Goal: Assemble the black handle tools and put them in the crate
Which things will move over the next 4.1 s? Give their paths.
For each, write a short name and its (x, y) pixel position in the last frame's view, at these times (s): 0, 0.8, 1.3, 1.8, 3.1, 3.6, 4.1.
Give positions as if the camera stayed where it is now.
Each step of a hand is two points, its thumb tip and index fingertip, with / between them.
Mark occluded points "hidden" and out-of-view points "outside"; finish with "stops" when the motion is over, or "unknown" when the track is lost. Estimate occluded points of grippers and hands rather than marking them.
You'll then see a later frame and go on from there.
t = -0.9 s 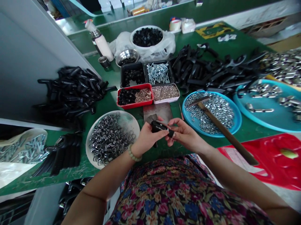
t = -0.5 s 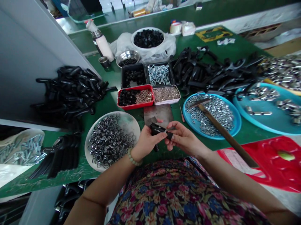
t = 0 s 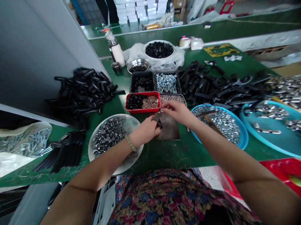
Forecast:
short black plastic handle: (159, 124) (166, 128) (166, 128) (166, 128) (165, 125) (170, 128) (168, 129)
small gray metal block: (157, 117) (161, 122) (160, 121) (161, 121) hidden (164, 117) (163, 120)
shiny metal clip: (267, 131) (267, 131) (267, 131) (267, 131) (279, 130) (267, 127) (176, 126)
left hand: (162, 128)/(162, 122) (166, 134)/(165, 123) (166, 134)/(165, 122) (166, 134)/(165, 125) (166, 113)/(170, 112) (178, 125)/(170, 117) (177, 132)/(174, 118)
right hand: (161, 111)/(160, 111) (169, 115)/(166, 116) (170, 120)/(165, 121) (188, 122)/(189, 113) (282, 125)/(272, 125) (265, 119)/(264, 120) (177, 125)/(178, 125)

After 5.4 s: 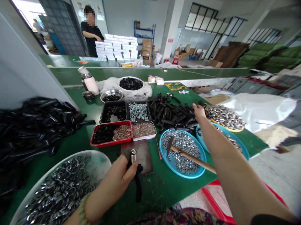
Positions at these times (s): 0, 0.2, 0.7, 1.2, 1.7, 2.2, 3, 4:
short black plastic handle: (139, 181) (142, 181) (132, 192) (132, 195) (134, 167) (128, 168) (128, 168) (135, 167)
long curved black plastic handle: hidden (205, 101) (163, 185) (152, 192) (129, 156) (129, 155) (129, 155) (137, 151)
wooden-handled hammer: (190, 157) (190, 157) (190, 157) (190, 157) (190, 157) (190, 157) (190, 157) (171, 160)
small gray metal block: (126, 155) (132, 151) (132, 157) (131, 159) hidden hidden (125, 151) (129, 161)
shiny metal clip: (134, 156) (139, 152) (139, 157) (138, 159) (139, 160) (140, 160) stops
left hand: (138, 159)/(136, 166) (142, 158)/(138, 165) (142, 164)/(138, 168) (140, 165)/(139, 166) (131, 167)/(133, 167) (120, 129)/(121, 129) (130, 156)/(132, 153) (128, 167)/(132, 158)

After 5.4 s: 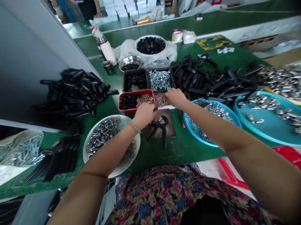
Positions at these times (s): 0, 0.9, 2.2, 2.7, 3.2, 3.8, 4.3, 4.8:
short black plastic handle: (153, 130) (153, 130) (155, 125) (157, 127) (157, 125) (157, 128) (154, 131) (154, 131)
wooden-handled hammer: (207, 106) (207, 106) (207, 106) (216, 123) (172, 122) (176, 123) (189, 124) (190, 125)
small gray metal block: hidden hidden (155, 119) (156, 125) (156, 124) (154, 123) (154, 118) (155, 113)
left hand: (160, 112)/(155, 112) (165, 94)/(164, 96) (158, 123)/(156, 122) (157, 131)/(155, 131) (158, 131)/(156, 131) (156, 128)/(153, 127) (164, 97)/(164, 99) (161, 115)/(162, 115)
right hand: (165, 98)/(166, 98) (170, 98)/(171, 97) (163, 117)/(161, 117) (211, 124)/(212, 118) (176, 124)/(174, 115) (176, 127)/(172, 119) (186, 125)/(184, 118) (187, 126)/(185, 120)

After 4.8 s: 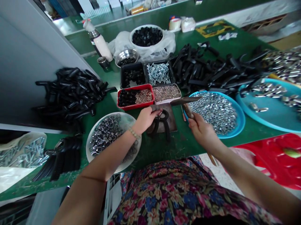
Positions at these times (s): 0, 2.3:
long curved black plastic handle: (166, 126) (170, 121)
wooden-handled hammer: (192, 119) (200, 116)
small gray metal block: (155, 108) (134, 108)
left hand: (161, 110)/(162, 110) (140, 111)/(142, 109)
right hand: (189, 120)/(186, 114) (165, 124)/(170, 124)

